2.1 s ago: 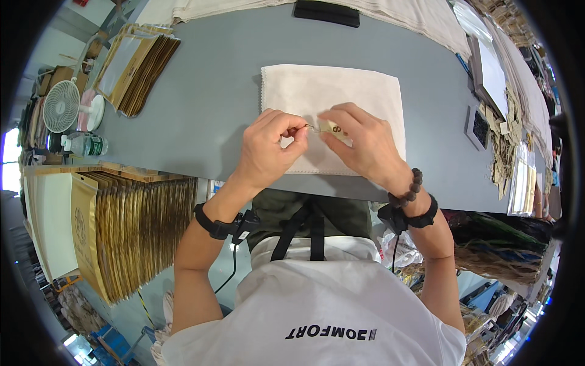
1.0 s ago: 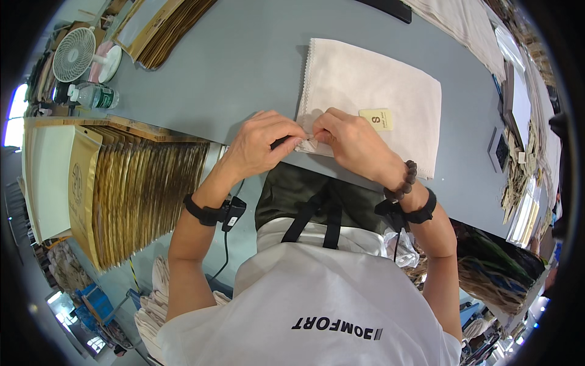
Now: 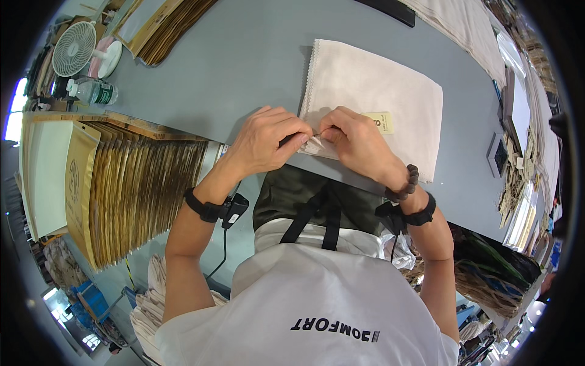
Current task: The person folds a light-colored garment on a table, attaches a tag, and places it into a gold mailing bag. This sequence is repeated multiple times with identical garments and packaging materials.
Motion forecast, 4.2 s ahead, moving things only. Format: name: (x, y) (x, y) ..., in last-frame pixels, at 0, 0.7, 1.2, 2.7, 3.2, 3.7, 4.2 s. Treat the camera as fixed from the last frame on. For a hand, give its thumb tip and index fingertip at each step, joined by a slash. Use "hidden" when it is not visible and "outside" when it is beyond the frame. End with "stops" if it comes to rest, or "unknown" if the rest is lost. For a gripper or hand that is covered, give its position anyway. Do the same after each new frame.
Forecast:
cream scarf: (373, 104) (373, 106) (372, 105) (372, 104) (372, 104) (372, 104) (402, 103)
small yellow hang tag: (378, 123) (377, 123) (378, 122) (377, 122) (376, 123) (373, 126) (405, 120)
left hand: (304, 136)/(304, 135) (309, 129)/(308, 123) (308, 130)/(306, 127) (299, 127)/(300, 134) (304, 133)/(306, 135) (292, 131)/(291, 135) (148, 47)/(146, 45)
right hand: (330, 133)/(326, 130) (323, 132)/(322, 130) (319, 129)/(319, 129) (317, 142)/(313, 123) (316, 138)/(310, 128) (317, 146)/(309, 135) (351, 126)/(349, 120)

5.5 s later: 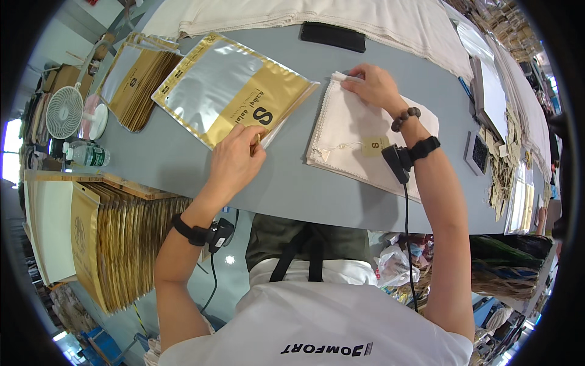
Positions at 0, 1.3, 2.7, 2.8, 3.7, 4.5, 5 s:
cream scarf: (370, 135) (343, 156) (342, 157) (334, 163) (353, 174) (344, 178) (329, 160)
gold bag with clear window: (233, 91) (226, 106) (225, 157) (226, 164) (259, 125) (279, 114) (261, 96)
left hand: (257, 147)/(259, 134) (261, 156)/(260, 146) (280, 96)/(275, 88) (287, 105)/(281, 102) (278, 155)/(275, 136) (301, 217)/(310, 206) (305, 185)/(299, 174)
right hand: (345, 84)/(354, 77) (279, 132)/(285, 112) (281, 182)/(269, 156) (278, 195)/(264, 175) (296, 157)/(287, 134) (361, 217)/(353, 195) (357, 198)/(334, 178)

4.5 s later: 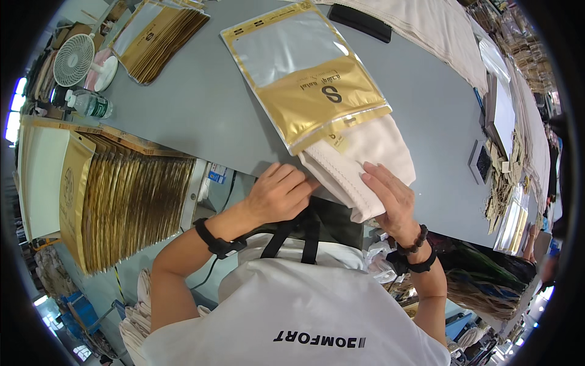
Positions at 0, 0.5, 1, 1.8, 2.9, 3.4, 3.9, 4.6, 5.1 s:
cream scarf: (355, 157) (342, 137) (339, 109) (291, 51) (284, 102) (288, 107) (295, 105) hidden hidden
gold bag with clear window: (306, 76) (292, 58) (289, 38) (295, 63) (275, 127) (272, 132) (300, 127) (268, 166) (67, 199)
left hand: (305, 191)/(316, 181) (313, 160)/(308, 148) (315, 132)/(310, 120) (323, 146)/(313, 145) (297, 225)/(300, 220) (252, 184)/(256, 178) (291, 212)/(298, 208) (263, 188)/(265, 187) (76, 215)/(83, 208)
right hand: (365, 200)/(362, 175) (364, 179)/(346, 155) (362, 152)/(339, 125) (310, 106)/(303, 85) (309, 205)/(309, 220) (321, 207)/(327, 225) (373, 142)/(374, 130) (332, 184)/(326, 163) (355, 174)/(348, 163)

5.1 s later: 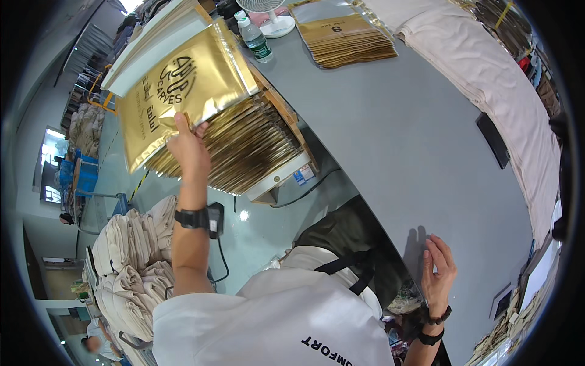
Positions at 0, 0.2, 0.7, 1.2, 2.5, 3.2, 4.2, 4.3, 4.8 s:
cream scarf: (503, 101) (503, 101) (503, 101) (504, 99) (519, 112) (521, 109) (520, 114) (520, 114) (515, 108)
left hand: (179, 111)/(189, 112) (177, 105)/(193, 112) (265, 104)/(275, 117) (440, 110)/(437, 120) (514, 120)/(506, 127) (517, 107)/(507, 114) (513, 143)/(507, 138) (513, 143)/(507, 137) (501, 123)/(496, 119)
right hand: (429, 252)/(429, 241) (432, 252)/(431, 242) (493, 193)/(492, 188) (519, 163)/(518, 161) (536, 154)/(535, 157) (538, 150)/(539, 151) (548, 210)/(544, 219) (549, 209)/(544, 217) (540, 199)/(543, 198)

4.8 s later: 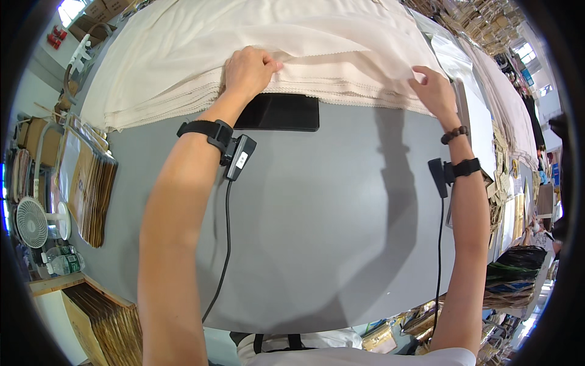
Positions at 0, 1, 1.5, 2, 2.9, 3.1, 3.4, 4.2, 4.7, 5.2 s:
cream scarf: (274, 32) (290, 40) (266, 14) (247, 67) (256, 120) (265, 114) (266, 112) (268, 119) (403, 126) (443, 202)
left hand: (279, 64)/(270, 68) (330, 115)/(321, 126) (175, 33)/(175, 32) (77, 139)/(80, 140) (227, 198)/(206, 199) (255, 204)/(236, 199) (260, 209)/(249, 194) (277, 231)/(277, 212) (224, 198)/(221, 183) (161, 182)/(159, 180)
right hand: (410, 76)/(413, 68) (517, 106)/(519, 95) (533, 194)/(534, 182) (525, 207)/(523, 199) (306, 285)/(298, 287) (304, 269)/(291, 269) (303, 252)/(295, 236) (296, 233)/(266, 207) unknown

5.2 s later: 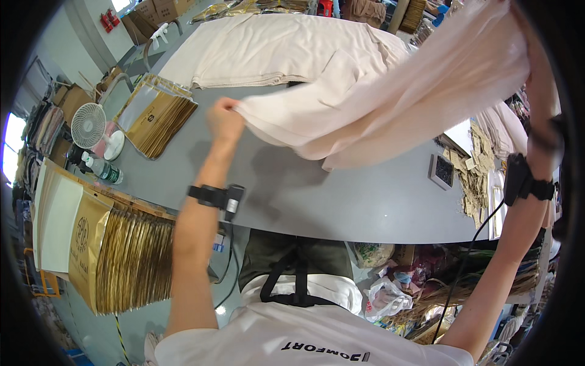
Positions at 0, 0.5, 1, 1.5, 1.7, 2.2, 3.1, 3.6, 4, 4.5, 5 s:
cream scarf: (393, 105) (326, 116) (323, 113) (312, 150) (302, 166) (300, 166) (292, 193) (298, 177) (298, 188) (293, 194) (297, 187)
left hand: (243, 107)/(241, 107) (84, 38)/(96, 31) (120, 3)/outside (94, 166)/(101, 160) (160, 224)/(166, 216) (197, 123)/(197, 128) (178, 152)/(176, 144) (207, 94)/(200, 96) (176, 184)/(176, 175) (197, 158)/(193, 158) (207, 162)/(200, 165)
right hand: (513, 30)/(508, 25) (535, 95)/(531, 83) (498, 37)/(493, 34) (494, 211)/(481, 208) (420, 239)/(411, 242) (399, 130)/(401, 130) (415, 163)/(414, 154) (401, 106)/(407, 107) (414, 197)/(413, 198) (383, 180)/(382, 168) (389, 178)/(388, 162)

